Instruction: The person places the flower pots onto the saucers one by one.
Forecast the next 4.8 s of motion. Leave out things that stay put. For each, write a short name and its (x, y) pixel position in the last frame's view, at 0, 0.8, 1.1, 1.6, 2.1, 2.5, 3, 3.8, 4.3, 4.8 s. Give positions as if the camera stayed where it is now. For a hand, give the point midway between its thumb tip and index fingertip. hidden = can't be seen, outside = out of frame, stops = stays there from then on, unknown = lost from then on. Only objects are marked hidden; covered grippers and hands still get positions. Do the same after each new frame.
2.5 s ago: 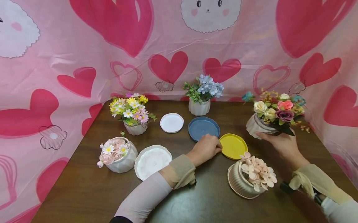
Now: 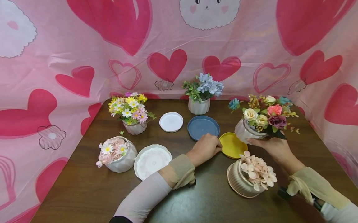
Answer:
white pot of multicolored roses: (258, 122) (254, 124) (253, 125) (250, 126) (247, 128) (246, 129) (245, 130) (243, 131) stops
right hand: (257, 129) (253, 130) (251, 131) (249, 133) (247, 136) stops

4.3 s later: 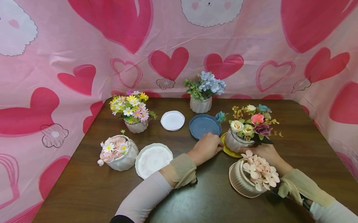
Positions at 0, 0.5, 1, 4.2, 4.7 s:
right hand: (246, 139) (246, 140) (244, 138) (250, 142) (254, 143)

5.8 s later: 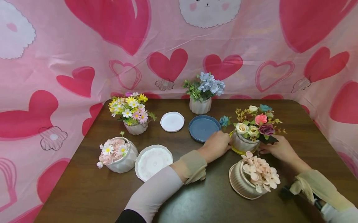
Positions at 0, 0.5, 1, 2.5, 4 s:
white pot of multicolored roses: (250, 132) (257, 129) stops
left hand: (232, 149) (238, 147) (237, 147) (210, 133) (190, 103)
right hand: (260, 142) (265, 141) (266, 141) (269, 147) (198, 169)

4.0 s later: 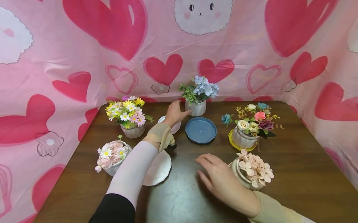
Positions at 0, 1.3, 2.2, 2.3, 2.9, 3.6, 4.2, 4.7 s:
left hand: (186, 106) (193, 104) stops
right hand: (197, 168) (192, 151) (195, 154) (195, 154) (196, 156) stops

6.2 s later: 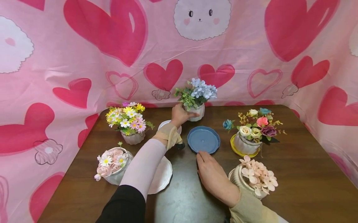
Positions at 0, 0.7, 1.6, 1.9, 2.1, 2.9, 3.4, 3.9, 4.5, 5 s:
white pot of blue hydrangeas: (196, 101) (195, 101) (196, 102) (196, 103) (196, 104) (198, 105) (200, 107) (201, 109) (202, 110) (202, 112)
left hand: (194, 108) (193, 109) (192, 111) (193, 112) (194, 112) (195, 114) (196, 115) (198, 118) (198, 120) (199, 122)

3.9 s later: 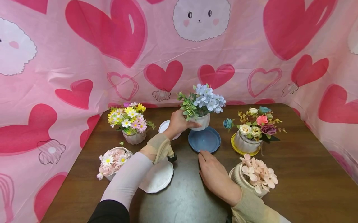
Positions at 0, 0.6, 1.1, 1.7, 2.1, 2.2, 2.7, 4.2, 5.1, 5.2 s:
white pot of blue hydrangeas: (201, 108) (202, 110) (203, 112) (204, 114) (205, 116) (205, 116) (206, 117) (207, 122) stops
left hand: (198, 118) (198, 119) (199, 121) (200, 123) (201, 124) (201, 124) (202, 126) (203, 131) stops

